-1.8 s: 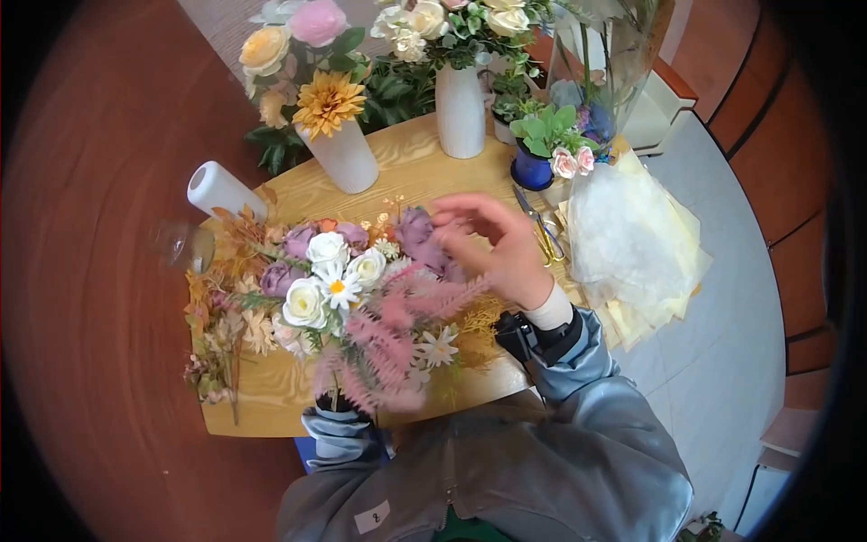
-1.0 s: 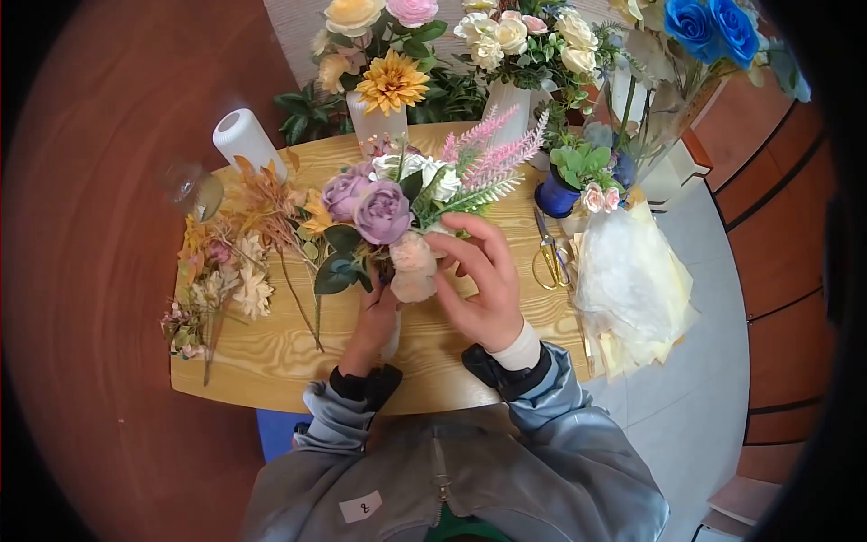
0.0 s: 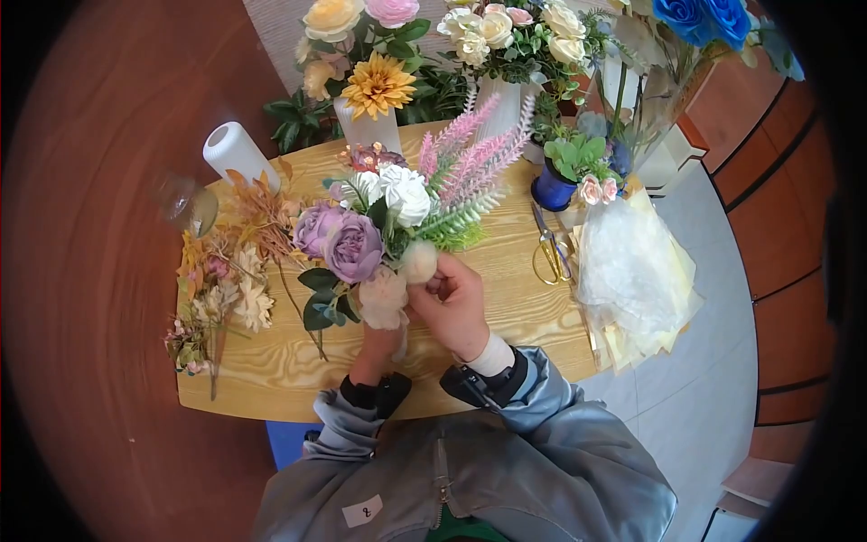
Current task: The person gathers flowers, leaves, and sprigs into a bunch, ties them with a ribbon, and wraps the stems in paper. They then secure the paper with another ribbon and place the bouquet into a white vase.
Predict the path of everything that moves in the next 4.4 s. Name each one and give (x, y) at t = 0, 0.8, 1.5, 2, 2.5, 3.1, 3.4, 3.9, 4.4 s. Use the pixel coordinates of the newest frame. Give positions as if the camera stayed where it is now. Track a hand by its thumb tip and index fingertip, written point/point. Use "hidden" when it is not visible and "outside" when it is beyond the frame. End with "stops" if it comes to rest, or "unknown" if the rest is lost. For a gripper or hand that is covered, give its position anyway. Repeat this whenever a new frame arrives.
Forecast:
left hand: (398, 298)/(394, 273) (388, 280)/(386, 268) (392, 283)/(380, 270) (390, 289)/(381, 273) (368, 296)/(369, 283) (381, 294)/(373, 267) (374, 291)/(370, 270) (355, 284)/(364, 259) (354, 292)/(351, 264)
right hand: (400, 290)/(403, 260) (433, 288)/(454, 237) (412, 271)/(427, 239) (444, 251)/(455, 237) (430, 281)/(437, 206) (441, 275)/(439, 221) (453, 252)/(463, 213) (434, 271)/(447, 199) (444, 262)/(438, 202)

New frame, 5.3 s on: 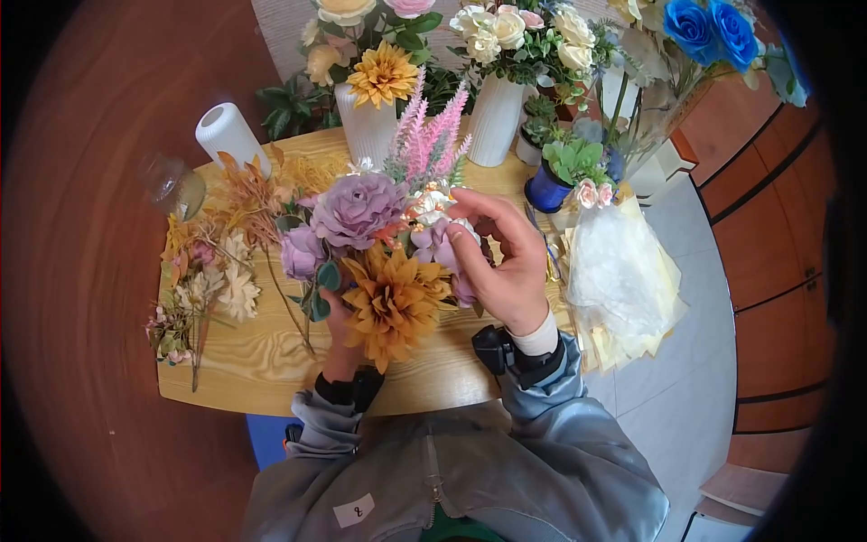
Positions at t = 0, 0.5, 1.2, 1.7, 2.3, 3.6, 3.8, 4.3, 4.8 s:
mixed artificial flower bouquet: (386, 241) (385, 256) (385, 247) (382, 247) (394, 253) (385, 264) (388, 266) (393, 255) (386, 234)
left hand: (302, 279)/(353, 245) (328, 291)/(353, 272) (337, 248)/(356, 227) (333, 257)/(351, 237) (335, 275)/(354, 254) (347, 297)/(367, 275) (351, 279)/(370, 258) (349, 279)/(402, 243) (378, 287)/(347, 252)
right hand: (456, 239)/(459, 193) (440, 253)/(456, 172) (469, 234)/(471, 220) (455, 259)/(459, 250) (472, 263)/(460, 251) (490, 235)/(484, 213) (513, 226)/(511, 210) (488, 274)/(479, 263) (507, 227)/(505, 201)

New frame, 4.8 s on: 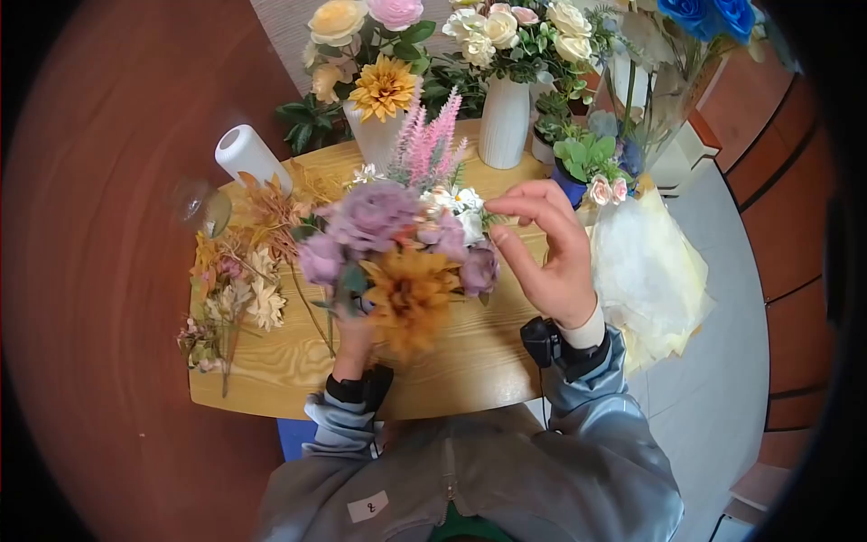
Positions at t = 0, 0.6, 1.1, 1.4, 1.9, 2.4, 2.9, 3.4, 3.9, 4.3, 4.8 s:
mixed artificial flower bouquet: (398, 244) (402, 254) (397, 258) (397, 263) (399, 260) (381, 254) (382, 257) (383, 258) (383, 246) (381, 227) (385, 229)
left hand: (392, 296)/(362, 263) (394, 295)/(379, 275) (401, 295)/(380, 285) (389, 292)/(393, 286) (407, 293)/(392, 282) (391, 288)/(381, 271) (388, 292)/(387, 285) (386, 302)/(381, 290) (384, 287)/(377, 273) (391, 284)/(381, 271) (394, 279)/(387, 275)
right hand: (503, 233)/(497, 207) (449, 285)/(425, 214) (453, 284)/(427, 230) (455, 258)/(455, 217) (497, 251)/(501, 226) (444, 295)/(456, 268) (428, 305)/(423, 283) (427, 311)/(415, 281) (443, 293)/(440, 244) (425, 293)/(421, 254) (423, 292)/(416, 237)

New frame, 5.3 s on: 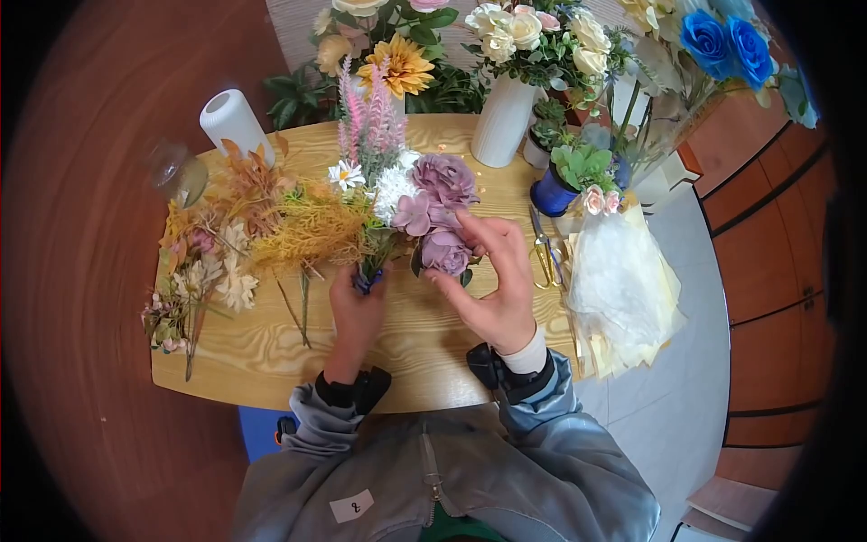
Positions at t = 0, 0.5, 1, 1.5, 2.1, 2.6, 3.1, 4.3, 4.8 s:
mixed artificial flower bouquet: (382, 214) (382, 217) (383, 218) (383, 217) (383, 221) (398, 248) (395, 245) (402, 250) (384, 247)
left hand: (386, 266)/(377, 261) (386, 269)/(379, 262) (387, 270)/(380, 263) (388, 271)/(383, 265) (384, 284)/(374, 264) (371, 302)/(384, 279) (372, 328)/(379, 285) (357, 309)/(395, 288) (346, 310)/(353, 288)
right hand: (442, 276)/(462, 217) (436, 279)/(453, 217) (438, 277)/(446, 225) (452, 270)/(457, 233) (462, 273)/(472, 241) (452, 269)/(437, 214) (452, 268)/(447, 218) (446, 245)/(465, 216) (477, 233)/(469, 217)

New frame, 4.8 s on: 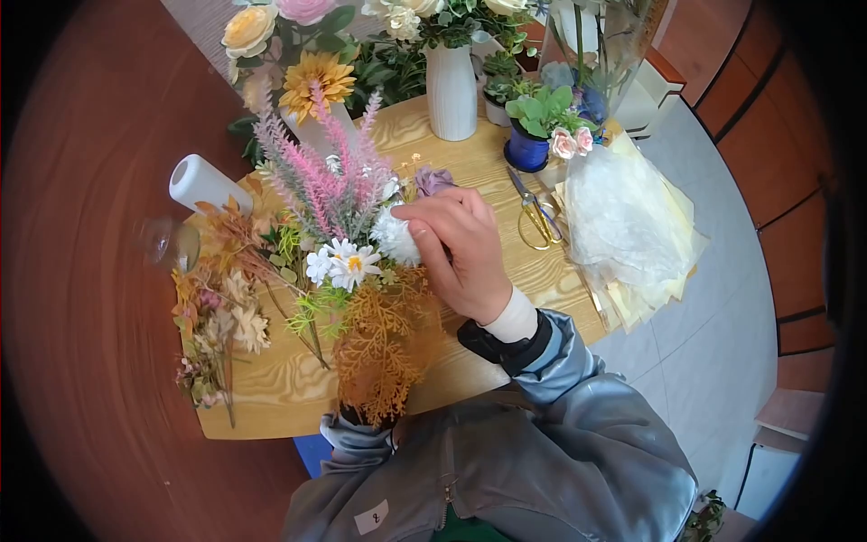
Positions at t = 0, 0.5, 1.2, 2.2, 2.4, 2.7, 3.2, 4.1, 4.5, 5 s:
mixed artificial flower bouquet: (363, 257) (360, 259) (372, 269) (371, 271) (355, 254) (333, 243) (317, 240) (339, 264) (345, 258) (353, 251)
left hand: (346, 327)/(343, 306) (378, 328)/(363, 300) (392, 344)/(398, 323) (375, 341)/(394, 327) (365, 320)/(377, 296) (380, 298)/(359, 281) (361, 301)/(359, 292) (371, 344)/(387, 321) (374, 337)/(387, 313) (367, 303)/(329, 281)
right hand: (423, 225)/(410, 212) (424, 271)/(398, 214) (420, 265)/(417, 211) (417, 225)/(418, 211) (433, 209)/(428, 190) (389, 296)/(369, 287) (382, 294)/(364, 264) (366, 292)/(354, 283) (369, 287)/(348, 235) (402, 275)/(378, 230)

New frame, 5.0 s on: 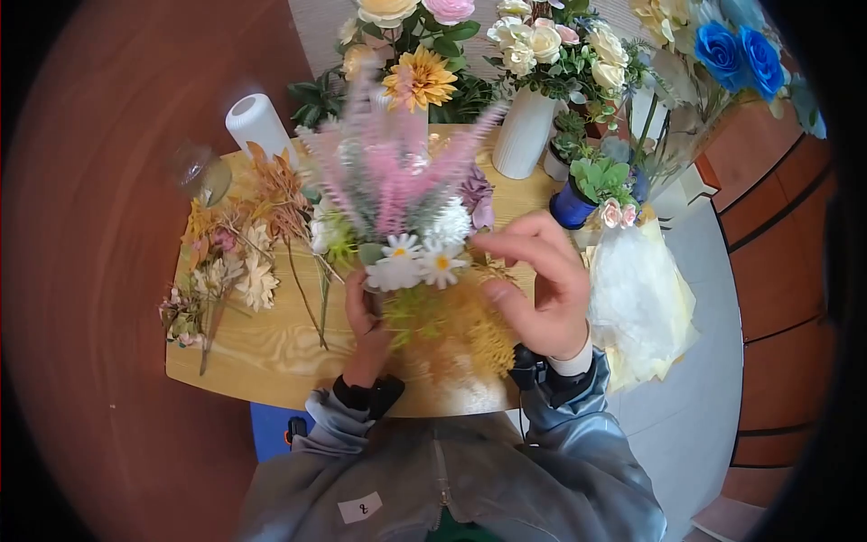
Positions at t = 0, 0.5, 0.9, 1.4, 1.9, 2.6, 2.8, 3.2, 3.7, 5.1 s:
mixed artificial flower bouquet: (406, 244) (407, 228) (405, 216) (407, 239) hidden hidden hidden hidden hidden (428, 282)
left hand: (402, 297)/(373, 264) (394, 288)/(369, 258) (391, 284)/(372, 257) (378, 297)/(356, 270) unknown
right hand: (487, 277)/(487, 231) (472, 287)/(471, 248) (470, 282)/(490, 220) (510, 244)/(547, 198) (509, 295)/(525, 262) (514, 275)/(511, 244) (508, 274)/(502, 240) (491, 292)/(477, 250) (492, 285)/(490, 269) (483, 279)/(482, 233)

